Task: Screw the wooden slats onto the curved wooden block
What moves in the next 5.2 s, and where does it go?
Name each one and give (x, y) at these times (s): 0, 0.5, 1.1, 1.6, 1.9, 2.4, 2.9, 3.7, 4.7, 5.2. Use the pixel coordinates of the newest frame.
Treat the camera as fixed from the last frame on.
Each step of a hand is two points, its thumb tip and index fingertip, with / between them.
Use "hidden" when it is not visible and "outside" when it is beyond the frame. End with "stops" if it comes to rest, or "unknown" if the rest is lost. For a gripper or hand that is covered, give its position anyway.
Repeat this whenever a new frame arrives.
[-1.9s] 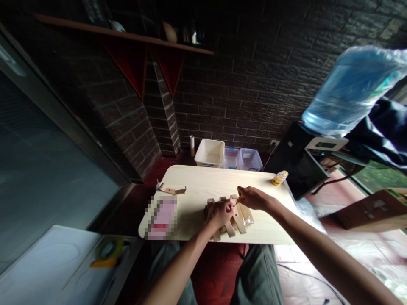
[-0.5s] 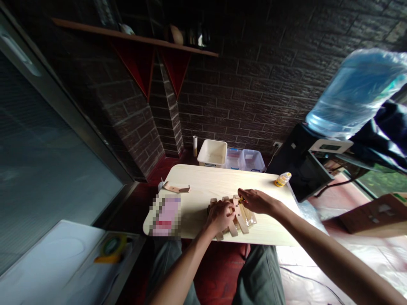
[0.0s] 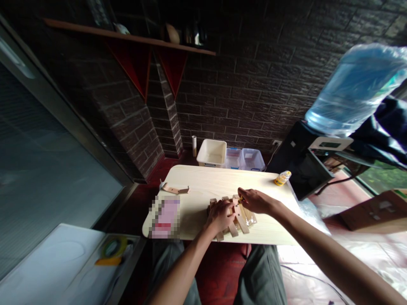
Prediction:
left hand: (234, 214)/(236, 206) (234, 214)/(237, 203) (229, 198)/(234, 193) (235, 196)/(238, 193) (235, 197)/(237, 193) (232, 210)/(236, 195) (234, 209)/(234, 197) stops

